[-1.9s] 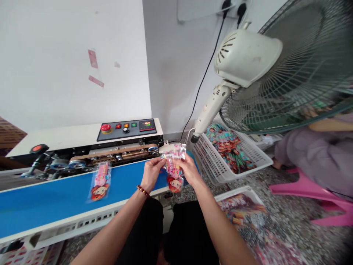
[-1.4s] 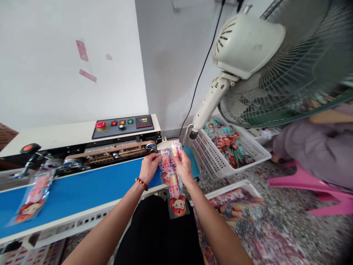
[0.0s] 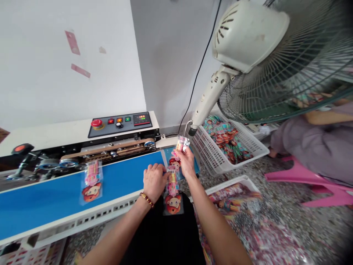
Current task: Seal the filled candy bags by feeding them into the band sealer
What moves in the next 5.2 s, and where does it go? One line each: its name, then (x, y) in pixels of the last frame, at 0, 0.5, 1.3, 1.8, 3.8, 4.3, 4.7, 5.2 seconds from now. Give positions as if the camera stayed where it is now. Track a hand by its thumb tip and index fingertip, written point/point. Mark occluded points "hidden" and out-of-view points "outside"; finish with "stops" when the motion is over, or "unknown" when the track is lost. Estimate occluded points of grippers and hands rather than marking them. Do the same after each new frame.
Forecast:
pink candy bag with red-haired girl: (173, 192) (162, 172) (151, 162) (103, 177) hidden hidden hidden hidden
pink candy bag with red-haired girl: (179, 154) (181, 160) (180, 158) (166, 161) hidden hidden hidden hidden
stack of colorful candy bags: hidden hidden hidden hidden (245, 197) (244, 198) (251, 197) (194, 168)
left hand: (167, 172)/(165, 173) (164, 156)/(161, 159) (144, 152)/(143, 157) (164, 152)/(164, 155) unknown
right hand: (175, 149)/(178, 150) (178, 157)/(177, 153) (175, 152)/(176, 149) (164, 156)/(165, 154) (239, 205)/(246, 204) (235, 200)/(243, 201) (247, 198)/(252, 194) (200, 168)/(199, 156)

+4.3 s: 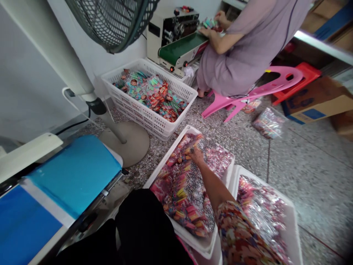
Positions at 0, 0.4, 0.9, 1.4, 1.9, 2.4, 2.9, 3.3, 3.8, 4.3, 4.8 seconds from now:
stack of colorful candy bags: (192, 146) (195, 146) (61, 201) outside outside (35, 212) (38, 210) (50, 201) (48, 208) (46, 208) (44, 209)
right hand: (187, 153)/(193, 148) (192, 149)/(195, 142) (36, 217)/(55, 171) outside outside outside/(12, 198) outside/(16, 201) (16, 217)/(28, 187) (18, 220)/(32, 188) (20, 218)/(32, 189) (20, 216)/(36, 182)

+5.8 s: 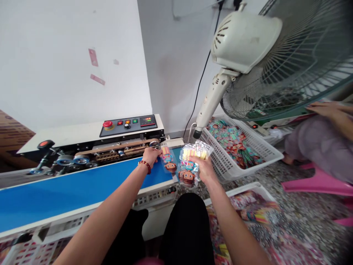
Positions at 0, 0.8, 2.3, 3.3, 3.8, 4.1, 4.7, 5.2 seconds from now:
stack of colorful candy bags: (191, 163) (191, 159) (190, 161) (185, 166) (178, 169) (178, 170) (189, 168) (188, 167)
blue cartoon candy bag: (168, 160) (103, 175) hidden hidden hidden hidden hidden hidden
blue cartoon candy bag: hidden (174, 162) (70, 181) hidden hidden hidden hidden hidden
cartoon bag of orange candy sticks: hidden hidden hidden (165, 161) (155, 173) (155, 177) (172, 162) (157, 160)
left hand: (166, 148)/(161, 153) (167, 154)/(167, 157) (162, 154)/(162, 157) (161, 154)/(158, 151) (155, 154)/(156, 154) (155, 156)/(155, 156) (170, 152)/(167, 156) (151, 153)/(149, 157)
right hand: (188, 158)/(192, 153) (185, 155)/(188, 150) (184, 154)/(187, 152) (173, 161)/(175, 153) (164, 166)/(165, 157) (163, 167)/(165, 160) (183, 159)/(184, 155) (180, 160)/(182, 158)

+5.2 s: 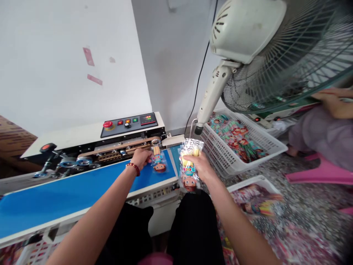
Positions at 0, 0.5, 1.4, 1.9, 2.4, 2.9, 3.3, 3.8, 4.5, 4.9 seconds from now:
stack of colorful candy bags: (190, 163) (180, 157) (183, 158) (187, 154) (187, 157) (181, 159) (186, 158) stops
cartoon bag of orange candy sticks: (158, 158) (114, 173) (114, 173) hidden hidden hidden hidden hidden hidden hidden
cartoon bag of yellow candy sticks: hidden hidden (173, 163) (175, 160) (146, 166) (118, 172) (118, 172) (118, 172) hidden hidden
cartoon bag of multicolor candy sticks: hidden hidden hidden hidden hidden hidden (174, 164) (174, 169) (175, 157) (159, 157)
left hand: (152, 152)/(151, 156) (173, 154)/(172, 156) (169, 146)/(166, 151) (173, 152)/(169, 156) unknown
right hand: (181, 157)/(184, 154) (174, 152)/(176, 148) (174, 156)/(176, 151) (178, 150)/(181, 148) (180, 151)/(183, 149) (173, 155)/(176, 151) (178, 155)/(180, 150) (175, 158)/(178, 155) (180, 150)/(182, 148) (179, 152)/(180, 151)

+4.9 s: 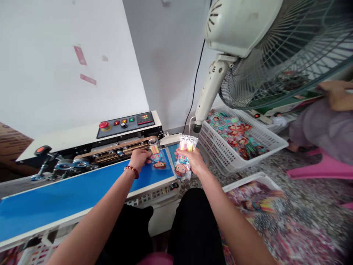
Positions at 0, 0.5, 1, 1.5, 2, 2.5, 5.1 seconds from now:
stack of colorful candy bags: (185, 156) (175, 157) (181, 155) (181, 157) (184, 153) (180, 157) (178, 155)
cartoon bag of multicolor candy sticks: (157, 156) (112, 173) (112, 173) (112, 173) hidden hidden hidden
cartoon bag of multicolor candy sticks: hidden hidden (175, 160) (175, 164) (172, 156) (145, 163) hidden
left hand: (153, 153)/(150, 156) (171, 149)/(169, 151) (172, 149)/(168, 153) (172, 147)/(167, 149) (169, 149)/(165, 154) (139, 158)/(137, 160) (140, 154)/(137, 156)
right hand: (176, 151)/(178, 149) (167, 156)/(170, 150) (174, 153)/(176, 147) (173, 156)/(176, 151) (176, 148)/(179, 146) (174, 151)/(176, 149) (173, 150)/(174, 148)

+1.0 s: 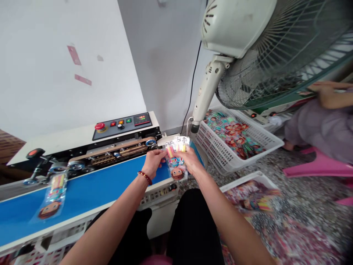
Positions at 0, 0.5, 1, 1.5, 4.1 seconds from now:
cartoon bag of multicolor candy sticks: (174, 161) (174, 165) (171, 157) (143, 164) hidden
left hand: (170, 150)/(166, 154) (171, 148)/(165, 150) (168, 150)/(164, 155) (137, 159)/(135, 161) (138, 155)/(135, 157)

